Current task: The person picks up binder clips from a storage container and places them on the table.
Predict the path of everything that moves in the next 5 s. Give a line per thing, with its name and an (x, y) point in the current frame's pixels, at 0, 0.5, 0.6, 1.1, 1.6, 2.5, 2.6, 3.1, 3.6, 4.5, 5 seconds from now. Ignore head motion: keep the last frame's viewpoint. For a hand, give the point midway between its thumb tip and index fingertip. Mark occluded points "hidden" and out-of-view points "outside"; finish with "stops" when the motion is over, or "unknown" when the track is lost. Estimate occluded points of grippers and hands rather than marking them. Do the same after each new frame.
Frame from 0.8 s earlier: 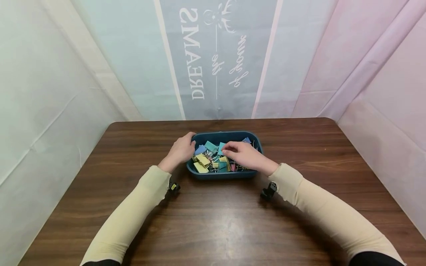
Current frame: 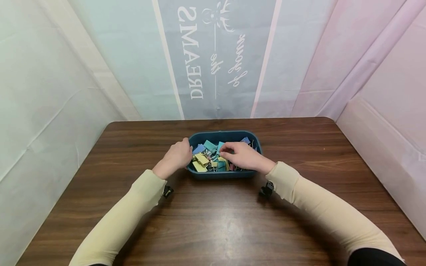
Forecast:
large yellow binder clip: (224, 161) (224, 161) (224, 161) (226, 155) (226, 155) (225, 156) (224, 156) (224, 154) (226, 152) (280, 155) (282, 159)
right hand: (223, 154) (222, 154) (222, 154) (223, 157) (225, 159) (225, 157) (225, 157) (223, 158) (227, 154) (286, 152) (287, 155)

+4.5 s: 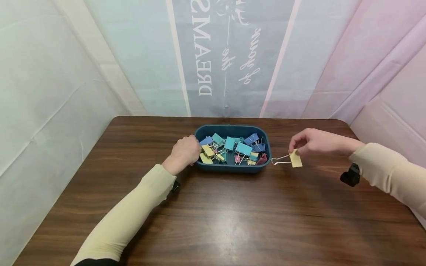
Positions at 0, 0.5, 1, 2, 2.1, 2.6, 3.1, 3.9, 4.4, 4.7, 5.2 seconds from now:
large blue binder clip: (206, 141) (206, 141) (206, 141) (206, 141) (206, 141) (206, 141) (205, 144) (212, 144) (213, 144) (216, 139) (226, 130)
right hand: (300, 155) (299, 158) (296, 155) (233, 144) (228, 146) (211, 143) (208, 145) (211, 149) (214, 148) (218, 142) (227, 132)

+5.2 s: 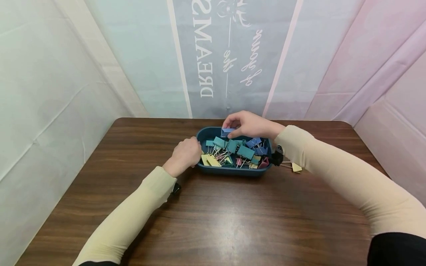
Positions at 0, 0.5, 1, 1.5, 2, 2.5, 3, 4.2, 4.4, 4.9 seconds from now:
large blue binder clip: (228, 132) (266, 128) (290, 138) (286, 147) stops
large yellow binder clip: (212, 160) (212, 160) (212, 160) (212, 160) (212, 160) (212, 160) (212, 160) (214, 161) (214, 159) (216, 149)
right hand: (229, 134) (269, 128) (293, 137) (288, 146) (289, 142) (261, 125) (226, 132) (217, 160) (219, 157) (222, 146)

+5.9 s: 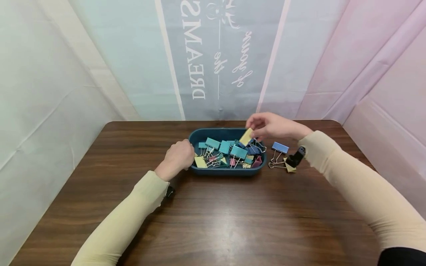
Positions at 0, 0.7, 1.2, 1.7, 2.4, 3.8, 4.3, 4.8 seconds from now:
large yellow binder clip: (246, 137) (273, 143) (271, 150) stops
right hand: (253, 133) (280, 141) (278, 146) (278, 144) (257, 128) (211, 144) (209, 148) (211, 140)

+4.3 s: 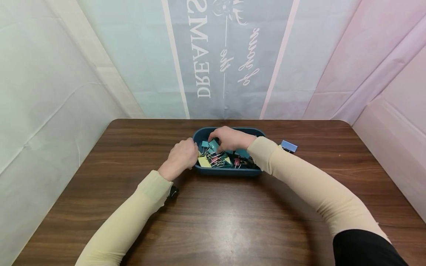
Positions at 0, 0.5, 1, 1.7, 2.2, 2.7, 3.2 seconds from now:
large teal binder clip: (214, 145) (216, 138) (238, 133) (291, 140) (296, 152) (294, 153) (292, 153)
right hand: (214, 148) (216, 139) (238, 129) (291, 135) (296, 147) (296, 146) (272, 130)

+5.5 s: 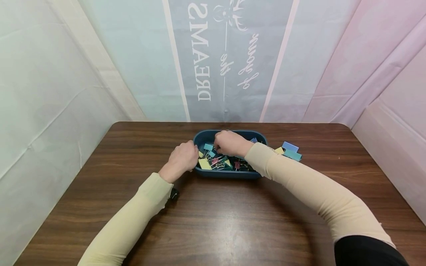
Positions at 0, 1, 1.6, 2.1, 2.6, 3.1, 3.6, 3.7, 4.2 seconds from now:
small blue binder clip: (216, 148) (229, 134) (275, 138) (286, 151) (286, 152) (283, 153) hidden hidden hidden
right hand: (219, 152) (231, 134) (277, 137) (291, 154) (291, 154) (280, 142) (240, 139) (235, 139) (221, 140)

